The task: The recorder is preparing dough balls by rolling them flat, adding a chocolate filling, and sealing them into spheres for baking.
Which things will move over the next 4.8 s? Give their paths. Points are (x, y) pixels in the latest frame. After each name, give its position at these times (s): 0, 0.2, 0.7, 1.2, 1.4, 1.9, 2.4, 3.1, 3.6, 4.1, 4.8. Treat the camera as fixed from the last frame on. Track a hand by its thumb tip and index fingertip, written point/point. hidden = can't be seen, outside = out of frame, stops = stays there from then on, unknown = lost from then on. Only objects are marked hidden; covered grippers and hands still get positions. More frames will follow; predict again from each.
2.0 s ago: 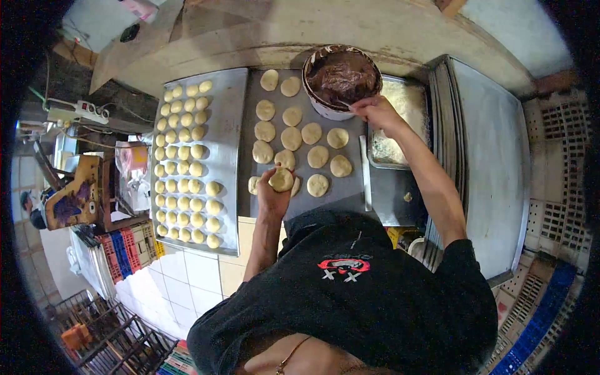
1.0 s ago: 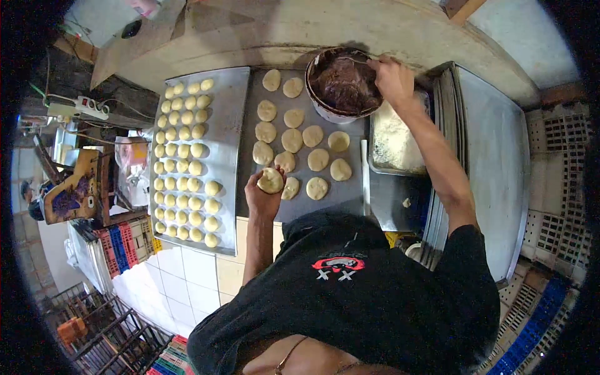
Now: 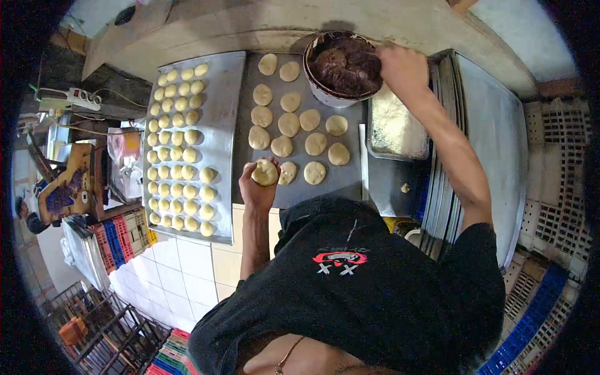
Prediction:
metal spoon: (369, 53) (373, 54) (354, 35) (368, 55) (355, 57) (367, 40) (394, 74) (382, 61) (356, 95) (352, 95) (377, 127)
flat dough disc: (264, 172) (264, 175) (260, 165) (271, 166) (268, 170) (268, 174) (275, 169) (270, 173) (273, 174) (268, 176) (374, 129)
left hand: (253, 163)/(262, 157) (254, 166)/(261, 160) (250, 157)/(260, 149) (259, 159)/(268, 152) (257, 160)/(265, 153) (256, 168)/(264, 161) (264, 160)/(271, 154) (260, 165)/(267, 159) (262, 164)/(269, 158) (259, 167)/(266, 161) (340, 114)/(370, 97)
right hand: (388, 59)/(383, 55) (395, 60)/(389, 56) (373, 31)/(366, 27) (389, 68)/(381, 59) (377, 63)/(375, 59) (386, 46)/(382, 45) (417, 79)/(410, 74) (404, 74)/(399, 68) (375, 104)/(371, 98) (366, 103)/(363, 99) (401, 148)/(403, 138)

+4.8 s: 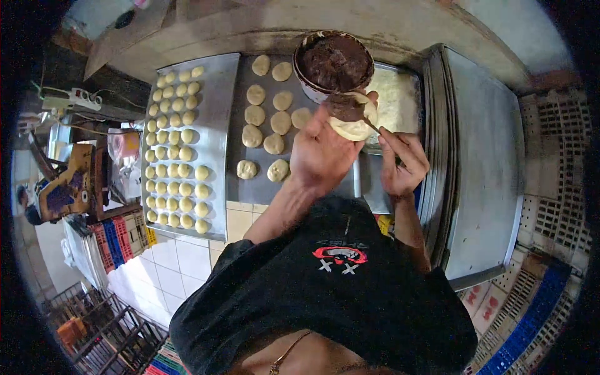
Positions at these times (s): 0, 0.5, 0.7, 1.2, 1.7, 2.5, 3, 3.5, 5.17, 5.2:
metal spoon: (361, 118) (363, 119) (371, 111) (394, 79) (384, 99) (379, 95) (379, 96) (371, 97) (348, 89) (348, 88)
flat dough disc: (353, 117) (330, 116) (338, 144) (334, 179) stops
left hand: (321, 104)/(351, 87) (304, 107)/(328, 95) (322, 128)/(340, 127) (331, 172)/(326, 162) (334, 104)/(335, 110) (311, 121)/(315, 121) (287, 144)/(290, 140) (288, 146)/(288, 139) (312, 177)/(306, 167) (312, 178)/(307, 169)
right hand: (386, 138)/(387, 128) (390, 146)/(390, 137) (386, 140)/(384, 135) (409, 99)/(409, 93) (390, 119)/(392, 113) (386, 117)/(386, 110) (391, 120)/(387, 112) (380, 118)/(379, 114) (371, 98)/(366, 91) (369, 97)/(365, 90)

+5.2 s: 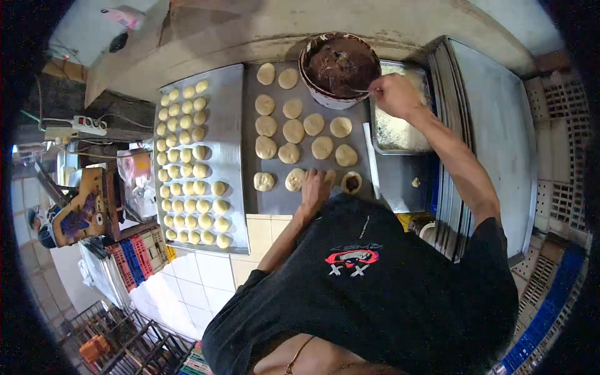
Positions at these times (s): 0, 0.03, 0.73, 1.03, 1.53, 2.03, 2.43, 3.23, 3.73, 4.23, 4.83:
metal spoon: (357, 91) (357, 90) (372, 84) (365, 89) (361, 76) (351, 94) (342, 95) (352, 85) (344, 91) (339, 91) (333, 117)
flat dough disc: (326, 178) (326, 178) (337, 89) (329, 82) (321, 164) (324, 182) stops
flat dough disc: (295, 180) (295, 180) (295, 180) (295, 180) (295, 180) (296, 178) (303, 156) (269, 168) (292, 188) stops
flat dough disc: (264, 181) (264, 181) (264, 181) (264, 181) (264, 181) (264, 181) (264, 181) (264, 181) (263, 182) (267, 155) (261, 148)
left hand: (328, 182)/(322, 172) (329, 182)/(323, 174) (307, 87)/(337, 70) (302, 88)/(323, 62) (313, 158)/(318, 151) (299, 182)/(290, 170) (301, 156)/(304, 143) (252, 167)/(266, 155) (264, 179)/(254, 174) (263, 154)/(266, 142) (240, 158)/(252, 128)
right hand: (381, 98)/(376, 91) (379, 97)/(374, 90) (392, 97)/(392, 86) (404, 106)/(401, 97) (384, 87)/(380, 79) (372, 100)/(366, 96) (367, 116)/(364, 109) (379, 105)/(376, 99) (363, 107)/(356, 94) (360, 110)/(358, 103) (374, 127)/(366, 119)

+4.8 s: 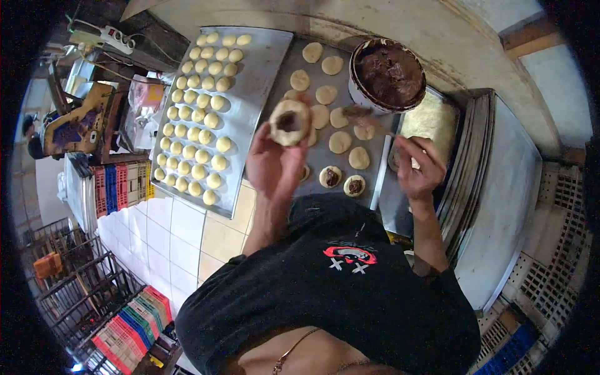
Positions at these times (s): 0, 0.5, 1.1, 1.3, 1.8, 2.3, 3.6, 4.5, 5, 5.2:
metal spoon: (370, 121) (393, 81) (378, 96) (357, 104) (372, 123) (394, 95) (368, 139) (388, 105) (385, 117) (365, 134)
flat dough disc: (290, 122) (278, 143) (270, 159) stops
flat dough disc: (287, 119) (287, 119) (288, 125) (300, 122) (287, 115) (282, 131) stops
flat dough disc: (310, 137) (310, 137) (310, 137) (310, 137) (310, 137) (309, 137) (339, 128) (309, 148) stops
flat dough disc: (339, 142) (339, 142) (339, 142) (339, 142) (339, 142) (339, 142) hidden (338, 139) (342, 137) (359, 131)
left hand: (265, 123)/(289, 99) (283, 135)/(271, 125) (287, 127)/(282, 123) (281, 123)/(296, 114) (261, 117)/(281, 104) (310, 132)/(299, 114) (310, 121)/(340, 105) (344, 148)/(349, 135) (334, 135)/(347, 132) (332, 119)/(364, 115)
right hand: (403, 145)/(401, 135) (408, 104)/(404, 92) (389, 116)/(390, 112) (377, 129)/(378, 120) (397, 146)/(397, 140) (408, 119)/(406, 107) (400, 163)/(401, 155) (407, 118)/(404, 111) (402, 145)/(402, 137) (394, 159)/(394, 151)

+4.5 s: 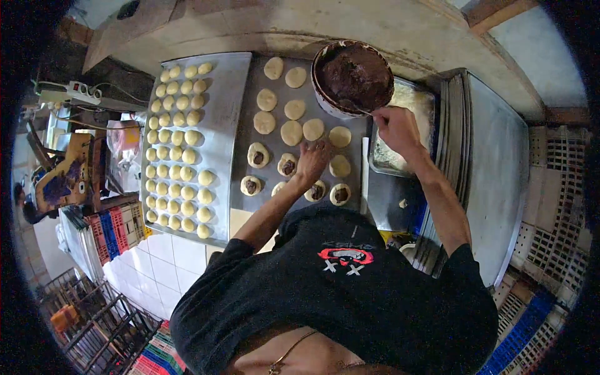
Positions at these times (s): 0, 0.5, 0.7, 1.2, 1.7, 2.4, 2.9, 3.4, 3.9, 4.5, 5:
metal spoon: (358, 109) (355, 126) (336, 150) (386, 139) (385, 98) (365, 108) (355, 138) (405, 153) (375, 96) (360, 111) (345, 130)
flat dough disc: (317, 150) (315, 153) (329, 149) (288, 137) (314, 152) stops
flat dough disc: (339, 166) (339, 166) (339, 166) (339, 166) (339, 166) (337, 166) (326, 146) (306, 124) (327, 147) (342, 164) (342, 164)
left hand: (324, 157)/(327, 143) (307, 154)/(321, 147) (299, 143)/(332, 131) (264, 140)/(287, 118) (331, 159)/(328, 143) (339, 178)/(339, 172) (306, 137)/(334, 124) (286, 126)/(308, 105) (350, 154)/(349, 140) (333, 146)/(334, 135) (309, 122)/(337, 102)
right hand: (380, 119)/(376, 112) (377, 151)/(376, 143) (371, 168)/(369, 161) (410, 159)/(408, 155) (403, 112)/(401, 110) (382, 114)/(380, 110) (381, 162)/(381, 155) (416, 182)/(418, 175) (396, 124)/(392, 109) (377, 122)/(374, 117) (376, 152)/(374, 144)

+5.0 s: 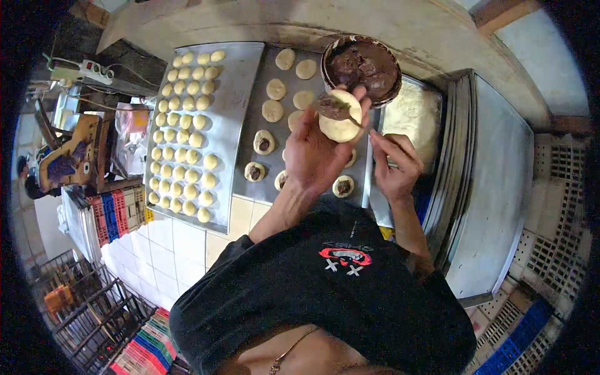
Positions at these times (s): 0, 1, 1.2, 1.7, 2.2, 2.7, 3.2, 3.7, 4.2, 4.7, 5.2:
metal spoon: (349, 117) (387, 94) (377, 101) (356, 100) (362, 115) (367, 92) (371, 87) (360, 99) (337, 112) (365, 101) (372, 85)
flat dough disc: (340, 116) (349, 125) stops
flat dough disc: (322, 120) (322, 120) (318, 120) (304, 112) (306, 106) (324, 110) (318, 116) stops
flat dough disc: (296, 120) (296, 120) (296, 120) (296, 120) (296, 120) (296, 120) (297, 118) (291, 123) (327, 108) (288, 112) (293, 130)
left hand: (314, 105)/(342, 88) (343, 125)/(344, 119) (325, 126)/(325, 118) (308, 111)/(317, 106) (283, 106)/(313, 86) (309, 101)/(325, 95) (308, 120)/(304, 114) (296, 127)/(291, 117) (293, 107)/(321, 93) (268, 112)/(281, 101) (282, 113)/(274, 102)
right hand: (379, 141)/(377, 132) (406, 113)/(400, 107) (399, 122)/(392, 114) (375, 120)/(375, 114) (401, 135)/(394, 124) (382, 120)/(384, 114) (390, 102)/(388, 95) (377, 111)/(376, 106) (371, 133)/(367, 121) (389, 128)/(386, 119) (396, 108)/(391, 96)

